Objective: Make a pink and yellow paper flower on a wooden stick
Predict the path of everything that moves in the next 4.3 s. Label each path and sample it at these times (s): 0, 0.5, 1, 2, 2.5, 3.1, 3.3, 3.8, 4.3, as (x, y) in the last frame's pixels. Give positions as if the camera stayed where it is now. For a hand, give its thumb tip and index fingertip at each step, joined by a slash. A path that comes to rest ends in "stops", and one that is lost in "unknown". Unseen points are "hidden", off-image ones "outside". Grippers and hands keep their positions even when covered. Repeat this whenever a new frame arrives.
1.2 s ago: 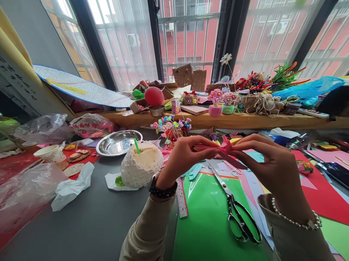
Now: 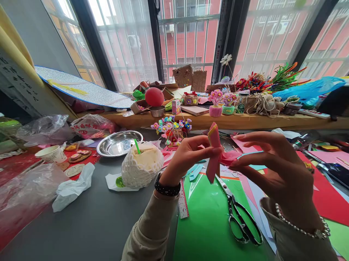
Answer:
pink and yellow paper flower: (216, 152) (216, 159) (221, 163) (221, 177) (221, 153) (212, 145) (209, 164) (208, 198) (211, 203)
left hand: (221, 152)/(219, 150) (223, 154)/(220, 159) (228, 157)/(226, 164) (228, 181)/(226, 176) (222, 158)/(227, 152) (217, 147)/(216, 143) (209, 162)/(210, 159) (212, 195)/(211, 177) (217, 197)/(216, 187)
right hand: (237, 165)/(234, 168) (231, 172)/(231, 168) (229, 179)/(233, 178) (244, 189)/(237, 190) (244, 155)/(245, 153) (251, 146)/(246, 155) (235, 145)/(234, 152) (231, 165)/(231, 170) (232, 166)/(232, 169)

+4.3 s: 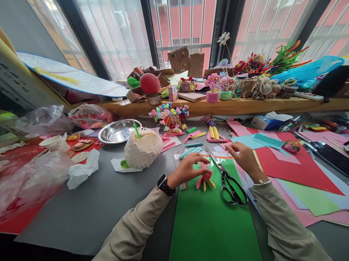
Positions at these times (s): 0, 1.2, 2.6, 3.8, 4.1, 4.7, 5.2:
pink and yellow paper flower: (205, 175) (203, 172) stops
thin wooden stick: hidden hidden (199, 155) (200, 163) stops
left hand: (211, 171)/(210, 164) (209, 171)/(208, 163) (194, 150)/(195, 154) (207, 168)/(202, 158) (206, 167)/(202, 165) (206, 167)/(204, 165) (209, 167)/(205, 168)
right hand: (225, 146)/(225, 150) (240, 145)/(239, 146) (222, 157)/(218, 157) (209, 167)/(204, 165) stops

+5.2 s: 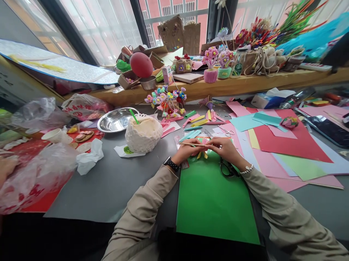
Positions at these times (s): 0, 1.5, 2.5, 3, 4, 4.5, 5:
left hand: (207, 147)/(203, 149) (206, 145)/(206, 146) (207, 146)/(207, 149) (209, 149)/(207, 151) (206, 148)/(204, 143) (207, 148)/(202, 138) (192, 132)/(189, 127)
right hand: (206, 146)/(205, 147) (208, 145)/(206, 146) (209, 144)/(209, 148) (208, 147)/(213, 153) (207, 144)/(209, 148) stops

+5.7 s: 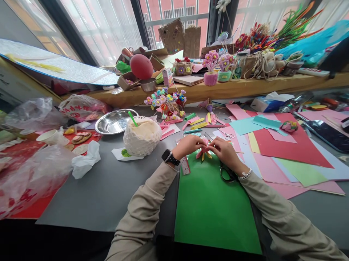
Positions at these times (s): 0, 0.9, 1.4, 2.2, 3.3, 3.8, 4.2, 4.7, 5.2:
thin wooden stick: (209, 148) hidden hidden (229, 150) (215, 146) (215, 146) (209, 142) (215, 135) (205, 142)
left hand: (204, 146)/(207, 148) (203, 146)/(207, 148) (202, 145)/(206, 147) (203, 146)/(206, 147) (199, 144)/(205, 144) (203, 145)/(207, 145) (200, 137)/(203, 135) (212, 152)/(209, 146) (204, 149)/(200, 137)
right hand: (207, 147)/(208, 149) (208, 146)/(208, 150) (208, 147)/(207, 148) (208, 147)/(209, 149) (209, 147)/(207, 146) (208, 145)/(208, 148) (211, 142)/(210, 143) (220, 136)/(219, 137) (212, 145)/(211, 144)

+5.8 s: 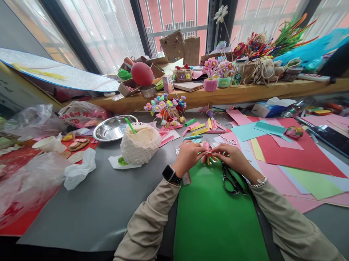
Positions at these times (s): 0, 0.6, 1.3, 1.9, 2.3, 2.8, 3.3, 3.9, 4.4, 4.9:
thin wooden stick: (215, 154) (223, 154) (232, 155) (233, 156) (223, 155) (233, 156) stops

